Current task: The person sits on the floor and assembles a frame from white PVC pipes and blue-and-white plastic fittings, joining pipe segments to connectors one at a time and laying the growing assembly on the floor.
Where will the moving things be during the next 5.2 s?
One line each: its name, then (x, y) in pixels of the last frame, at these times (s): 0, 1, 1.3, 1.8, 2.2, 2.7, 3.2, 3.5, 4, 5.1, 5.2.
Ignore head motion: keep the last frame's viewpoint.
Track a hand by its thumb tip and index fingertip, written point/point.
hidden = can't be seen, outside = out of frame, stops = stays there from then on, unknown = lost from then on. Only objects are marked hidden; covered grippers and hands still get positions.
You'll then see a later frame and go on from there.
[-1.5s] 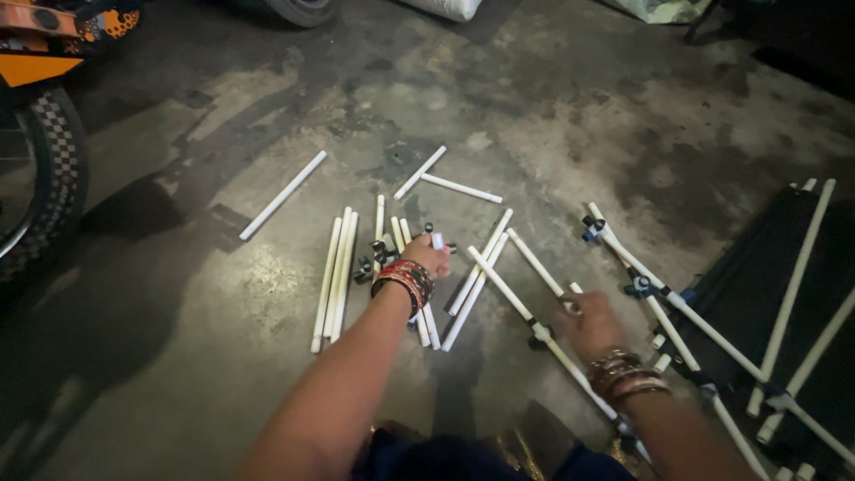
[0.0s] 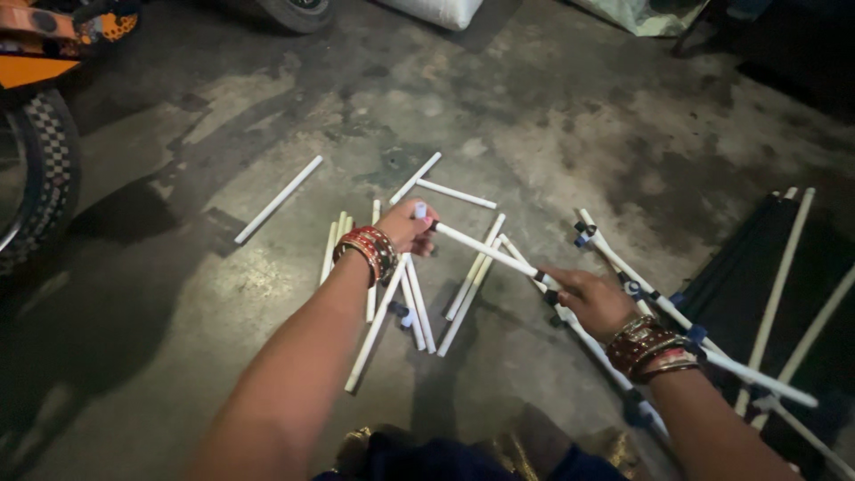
long jointed white PVC pipe: (668, 334) (685, 326) (680, 344) (668, 352) (648, 355) (677, 355) (640, 352) (628, 359) (630, 354) (636, 336) (636, 337)
short white PVC pipe: (486, 250) (500, 256) (505, 252) (508, 241) (503, 249) (448, 205) (494, 266) (507, 265) (518, 254) (504, 257) (502, 258)
blue-and-white plastic fitting: (422, 214) (436, 223) (445, 214) (455, 198) (453, 201) (572, 284) (546, 275) (542, 276) (549, 271) (534, 278) (529, 277)
blue-and-white plastic fitting: hidden hidden hidden hidden hidden (423, 242) (453, 235) (477, 237) (488, 225) (484, 228) (479, 225)
left hand: (429, 221)/(433, 219) (452, 229)/(451, 229) (459, 224)/(460, 220) (443, 209)/(450, 193) (460, 209)/(459, 199) (409, 204)/(409, 212) (454, 231)/(454, 238) (477, 226)/(484, 229) (491, 238)/(498, 213) (485, 224)/(483, 212) (479, 226)/(470, 221)
right hand: (558, 297)/(539, 264) (562, 283)/(559, 270) (556, 283)/(556, 276) (561, 281)/(562, 272) (556, 292)/(552, 301) (570, 287)/(574, 282) (521, 295)/(535, 264) (522, 296)/(533, 268) (524, 292)/(542, 261) (546, 297)/(528, 260) (544, 299)/(524, 262)

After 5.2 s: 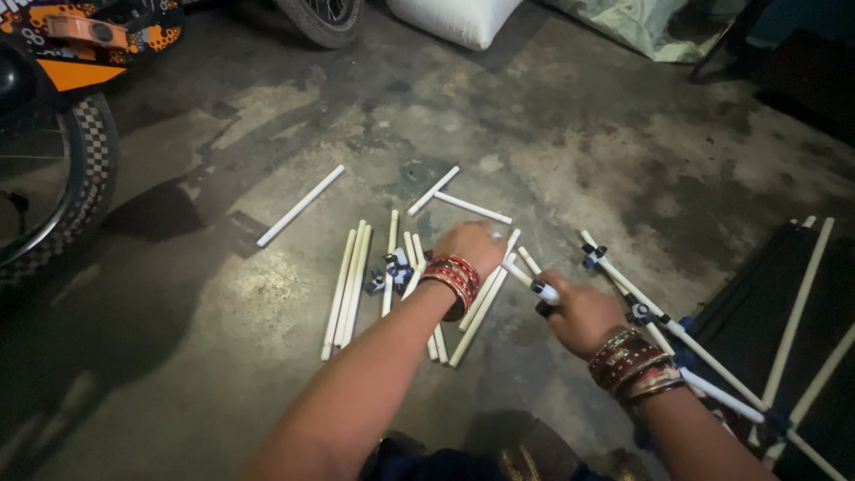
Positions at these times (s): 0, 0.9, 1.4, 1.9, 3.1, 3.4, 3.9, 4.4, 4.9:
long jointed white PVC pipe: (655, 358) (653, 361) (653, 351) (656, 360) (698, 356) (670, 371) (641, 387) (657, 361) (658, 364)
short white PVC pipe: (520, 274) (528, 269) (513, 272) (527, 276) (557, 268) (549, 267) (516, 259) (507, 241) (508, 243)
blue-and-white plastic fitting: (546, 294) (559, 290) (547, 293) (561, 294) (592, 290) (580, 287) (568, 282) (573, 284) (574, 288)
blue-and-white plastic fitting: (498, 240) (494, 249) (492, 246) (492, 244) (434, 250) (441, 250) stops
left hand: (499, 241)/(488, 236) (503, 230)/(506, 225) (497, 232)/(490, 230) (502, 253)/(508, 247) (445, 223)/(430, 238) (451, 288)/(439, 278) (484, 214)/(488, 214) (464, 204)/(464, 203) (470, 203)/(469, 200)
right hand: (561, 316)/(542, 279) (554, 306)/(547, 276) (552, 312)/(539, 281) (563, 310)/(547, 275) (605, 315)/(586, 280) (568, 307)/(576, 278) (546, 296)/(550, 285) (578, 302)/(565, 284) (587, 304)/(574, 283)

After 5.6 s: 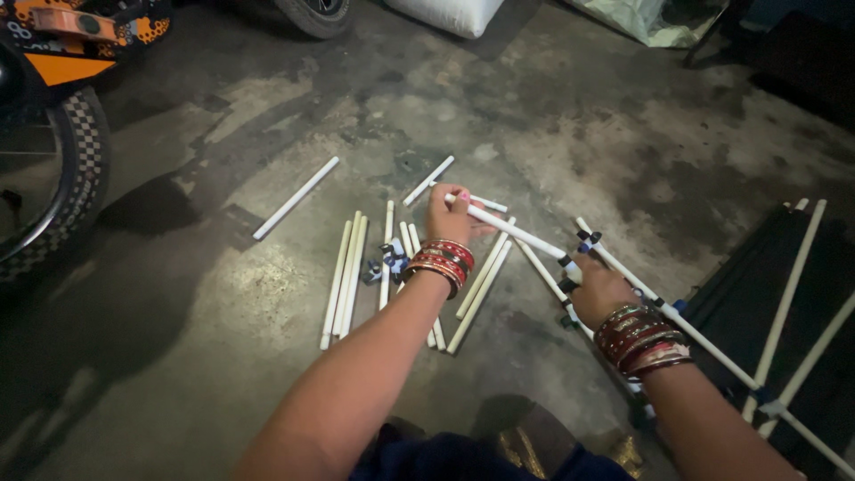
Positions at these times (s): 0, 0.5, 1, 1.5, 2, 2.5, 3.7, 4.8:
long jointed white PVC pipe: (655, 347) (674, 370) (655, 362) (675, 378) (675, 379) (675, 377) (678, 360) (676, 381)
short white PVC pipe: (505, 227) (506, 238) (490, 241) (520, 265) (515, 277) (513, 275) (503, 260) (500, 276)
blue-and-white plastic fitting: (572, 271) (562, 286) (544, 292) (441, 266) (441, 266) (447, 270) (456, 231) (447, 283)
left hand: (465, 193)/(465, 191) (481, 202)/(480, 201) (468, 208)/(465, 199) (421, 247)/(419, 234) (431, 255)/(438, 256) (442, 270)/(443, 266) (450, 225)/(455, 226) (428, 281)/(424, 281)
right hand: (582, 290)/(576, 259) (575, 299)/(564, 277) (535, 316)/(532, 268) (563, 308)/(570, 305) (558, 312)/(562, 308) (556, 311)/(561, 314) (550, 292)/(555, 292) (544, 309)/(549, 310)

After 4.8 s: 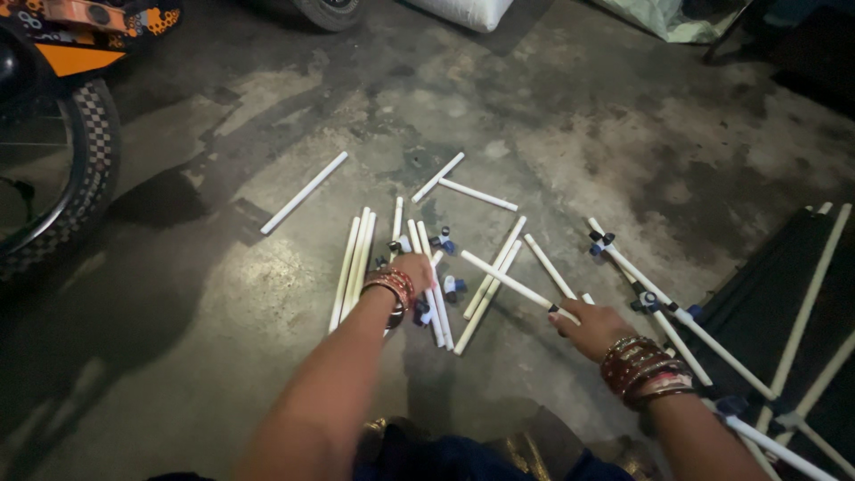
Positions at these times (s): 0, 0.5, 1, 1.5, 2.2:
short white PVC pipe: (508, 281) (506, 279) (498, 277) (502, 279) (512, 258)
black-and-white plastic fitting: hidden (434, 281) (442, 242) (446, 248) (465, 221)
left hand: (434, 284)/(431, 283) (433, 282)/(440, 274) (444, 250)/(446, 231) (444, 254)/(450, 238) (449, 229)/(443, 203)
right hand: (552, 316)/(558, 317) (553, 316)/(559, 315) (546, 316)/(553, 320) (553, 313)/(559, 308) (555, 296)/(564, 292)

